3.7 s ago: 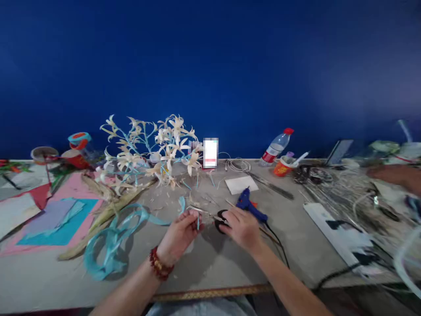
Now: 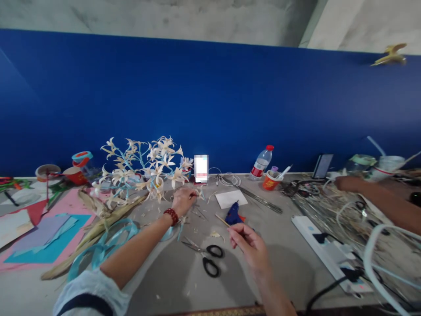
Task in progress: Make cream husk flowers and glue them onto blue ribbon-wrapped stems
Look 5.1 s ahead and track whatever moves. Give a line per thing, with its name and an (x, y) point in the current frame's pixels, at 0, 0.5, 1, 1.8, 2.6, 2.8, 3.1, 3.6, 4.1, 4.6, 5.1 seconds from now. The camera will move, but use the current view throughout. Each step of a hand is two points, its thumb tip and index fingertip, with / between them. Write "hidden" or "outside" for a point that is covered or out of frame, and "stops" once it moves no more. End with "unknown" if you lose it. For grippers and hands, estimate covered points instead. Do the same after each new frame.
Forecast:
thin cream husk strip: (223, 220) (222, 220) (194, 233) hidden hidden hidden hidden hidden hidden hidden hidden
left hand: (197, 197)/(197, 198) (194, 202)/(196, 201) (192, 232)/(192, 233) (184, 264)/(181, 271) (191, 238)/(193, 240) (190, 240)/(192, 241) (187, 237)/(189, 243) (183, 236)/(183, 241) (161, 229)/(155, 245) (165, 236)/(165, 240) (104, 224)/(101, 226)
right hand: (231, 231)/(230, 235) (226, 230)/(231, 235) (193, 234)/(201, 238) (185, 270)/(195, 263) (197, 232)/(199, 241) (197, 231)/(197, 240) (196, 234)/(194, 230) (189, 249)/(183, 238) (200, 241)/(196, 240) (198, 246)/(195, 248) (199, 245)/(197, 249)

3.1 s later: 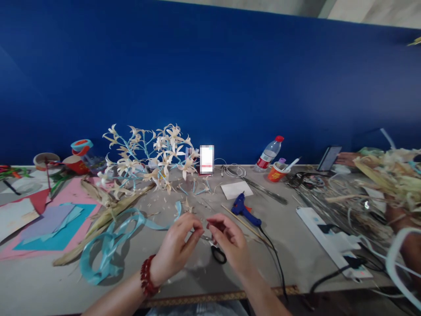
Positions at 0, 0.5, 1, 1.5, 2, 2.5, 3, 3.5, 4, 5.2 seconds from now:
light blue ribbon: (109, 245) (109, 245) (109, 245) (112, 245) (111, 241) (109, 235) (112, 239) stops
left hand: (200, 229)/(203, 234) (196, 227)/(196, 232) (171, 220)/(166, 235) (175, 226)/(174, 229) (112, 214)/(109, 216) (140, 219)/(139, 225) (204, 238)/(213, 231) (182, 219)/(186, 220) (139, 203)/(138, 219) (191, 227)/(200, 238)
right hand: (210, 226)/(207, 221) (203, 240)/(196, 229) (212, 232)/(207, 230) (210, 236)/(206, 238) (210, 235)/(207, 239) (220, 222)/(216, 226) (216, 222)/(218, 230) (218, 223)/(217, 227) (229, 221)/(217, 215) (201, 233)/(198, 235)

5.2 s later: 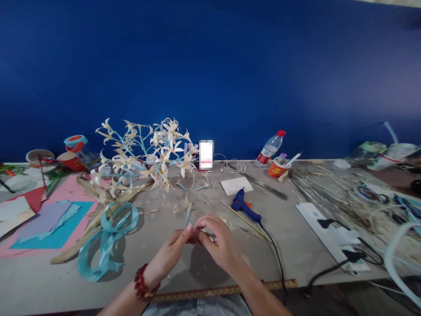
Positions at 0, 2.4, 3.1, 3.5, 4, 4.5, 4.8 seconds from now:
right hand: (200, 230)/(197, 232) (216, 229)/(213, 229) (212, 236)/(208, 235) (215, 224)/(210, 224) (188, 212)/(189, 209) (187, 211)/(190, 212) (184, 218)/(186, 218)

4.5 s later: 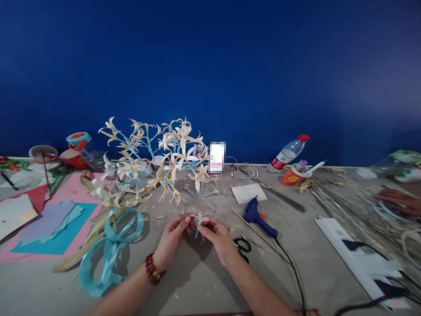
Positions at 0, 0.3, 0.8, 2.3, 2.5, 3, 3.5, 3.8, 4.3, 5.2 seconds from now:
small husk flower with blue stem: (199, 221) (194, 227) (217, 212) (220, 213) (219, 216) (219, 213) (220, 212) (221, 211) (219, 212) (213, 221)
left hand: (190, 219)/(194, 220) (190, 215)/(198, 216) (172, 204)/(169, 209) (211, 229)/(215, 227) (214, 231)/(215, 234) (204, 232)/(207, 237) (160, 214)/(160, 213) (162, 216)/(157, 223) (174, 219)/(176, 221) (210, 231)/(208, 234)
right hand: (198, 227)/(200, 226) (194, 234)/(196, 233) (216, 216)/(218, 216) (220, 217)/(222, 218) (218, 219)/(220, 220) (218, 217)/(220, 218) (221, 215)/(222, 215) (220, 215)/(221, 215) (219, 217)/(219, 217) (213, 225)/(214, 223)

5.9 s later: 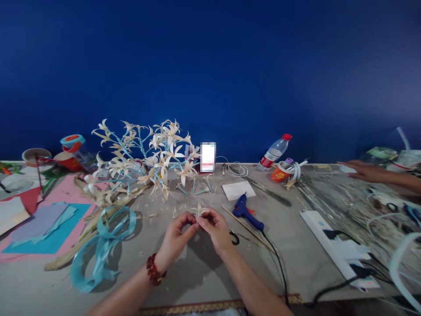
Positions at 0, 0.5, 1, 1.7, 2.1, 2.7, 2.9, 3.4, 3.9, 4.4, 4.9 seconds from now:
blue hot glue gun: (245, 212) (242, 207) (253, 208) (246, 236) (225, 231) (221, 225) stops
right hand: (198, 218)/(201, 219) (236, 216)/(236, 211) (256, 211)/(251, 208) (233, 241)/(230, 235) (216, 240)/(212, 236) (213, 234)/(209, 237) stops

